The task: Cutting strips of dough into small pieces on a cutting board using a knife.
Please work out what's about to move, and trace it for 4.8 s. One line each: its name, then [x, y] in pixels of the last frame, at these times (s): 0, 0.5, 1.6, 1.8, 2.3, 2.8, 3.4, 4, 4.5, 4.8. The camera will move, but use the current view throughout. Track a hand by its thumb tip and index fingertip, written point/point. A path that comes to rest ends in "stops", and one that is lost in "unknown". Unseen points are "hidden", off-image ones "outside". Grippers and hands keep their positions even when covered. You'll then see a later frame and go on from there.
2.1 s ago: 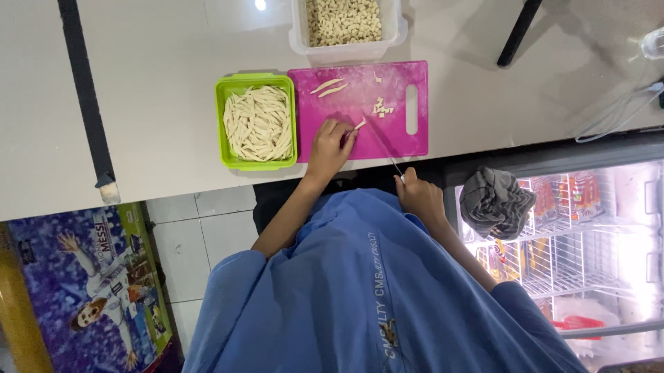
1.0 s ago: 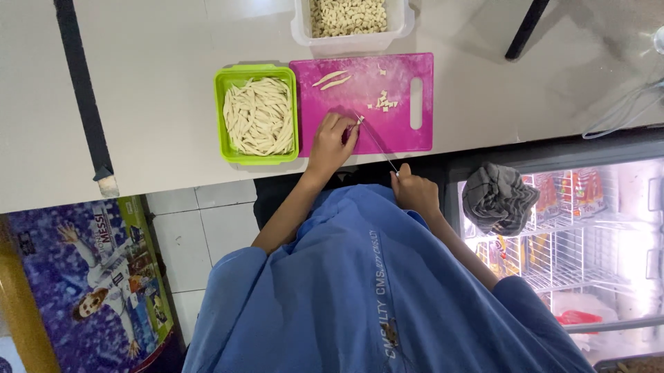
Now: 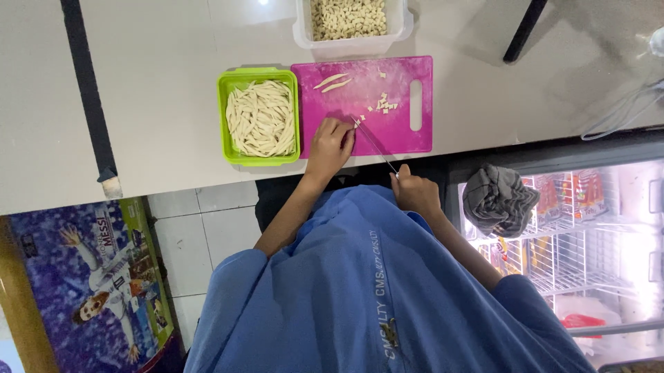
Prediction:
kitchen knife: [384, 156] [380, 157] [392, 133] [392, 132] [383, 142] [391, 129] [392, 126] stops
dough strip: [336, 85] [336, 85] [336, 85] [336, 85] [340, 84] [354, 95] [354, 94] [357, 96] stops
left hand: [353, 132]/[351, 127] [352, 132]/[347, 130] [350, 109]/[344, 109] [353, 93]/[349, 87] [339, 85]/[336, 80] [353, 97]/[349, 91] [357, 99]/[354, 89] stops
right hand: [392, 176]/[405, 181] [389, 179]/[403, 184] [398, 160]/[405, 164] [398, 160]/[406, 164] [388, 162]/[399, 166] [395, 150]/[405, 156] [395, 146]/[404, 153] stops

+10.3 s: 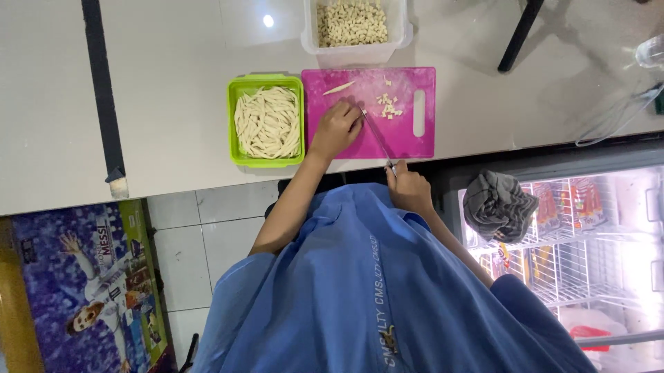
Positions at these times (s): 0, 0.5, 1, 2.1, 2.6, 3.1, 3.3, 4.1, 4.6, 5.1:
dough strip: [362, 112] [361, 118] [366, 116] [362, 123] [362, 117] [365, 125] stops

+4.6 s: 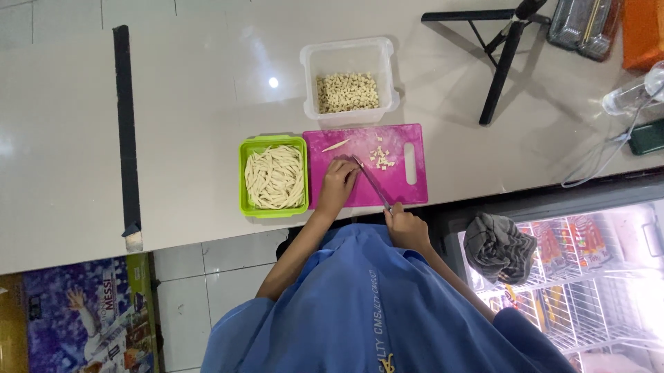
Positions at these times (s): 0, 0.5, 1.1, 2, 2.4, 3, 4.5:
left hand: [356, 172]/[356, 168] [355, 172]/[355, 167] [354, 172]/[354, 167] [352, 174]/[352, 171] [351, 173]/[352, 171] [350, 171]/[348, 170] [341, 149]/[343, 139]

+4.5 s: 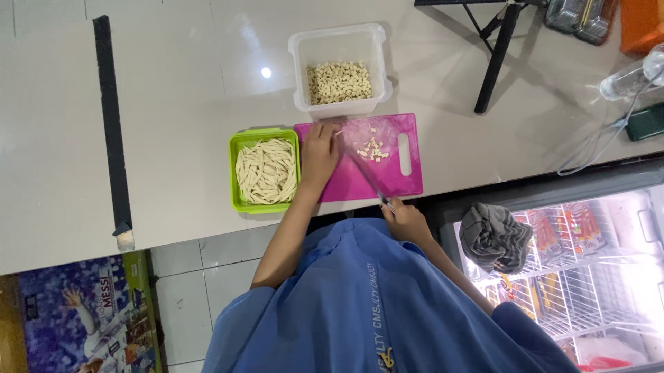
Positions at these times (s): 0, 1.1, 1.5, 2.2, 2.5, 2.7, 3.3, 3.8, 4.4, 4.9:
kitchen knife: [377, 188] [375, 185] [373, 174] [372, 177] [368, 187] [367, 186] [364, 186] stops
dough strip: [335, 134] [351, 159] [346, 159] [346, 163] [344, 162] [346, 161] [344, 162] [343, 164] stops
left hand: [335, 138]/[337, 128] [348, 164]/[348, 158] [343, 166]/[347, 157] [346, 166]/[347, 159] [344, 167]/[344, 162] [345, 168]/[345, 161] [343, 169]/[342, 163] [340, 170]/[339, 167] stops

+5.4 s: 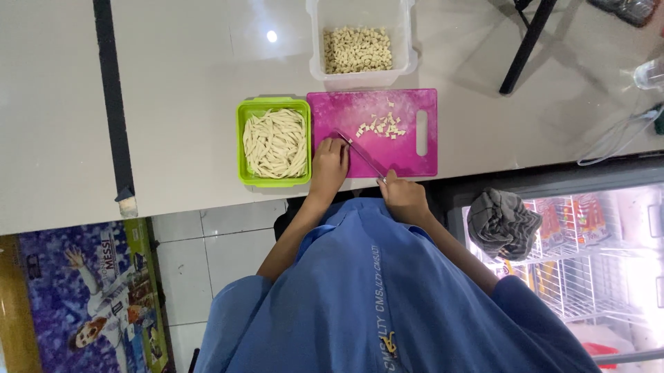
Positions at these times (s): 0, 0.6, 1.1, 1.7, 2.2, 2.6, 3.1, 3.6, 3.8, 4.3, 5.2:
kitchen knife: [373, 169] [448, 129] [448, 127] [432, 128] stops
bunch of small dough pieces: [382, 126] [382, 126] [382, 126] [370, 132] [370, 134] [372, 116] [366, 24] [366, 18] [366, 12] [361, 17] hidden
left hand: [346, 148]/[344, 146] [347, 147]/[347, 141] [355, 144]/[354, 141] [364, 139]/[368, 118] [363, 137]/[365, 126] [369, 122]/[367, 110] [354, 21]/[354, 14] [357, 19]/outside [364, 14]/[366, 1] [358, 20]/[362, 4] [358, 13]/outside
right hand: [380, 182]/[394, 182] [435, 149]/[448, 154] [419, 138]/[435, 137] [374, 136]/[373, 123] [377, 135]/[376, 128] [377, 112]/[376, 107] [381, 22]/[379, 17] [375, 21]/[372, 4] [367, 16]/[371, 2] [370, 23]/[370, 10] [379, 15]/outside

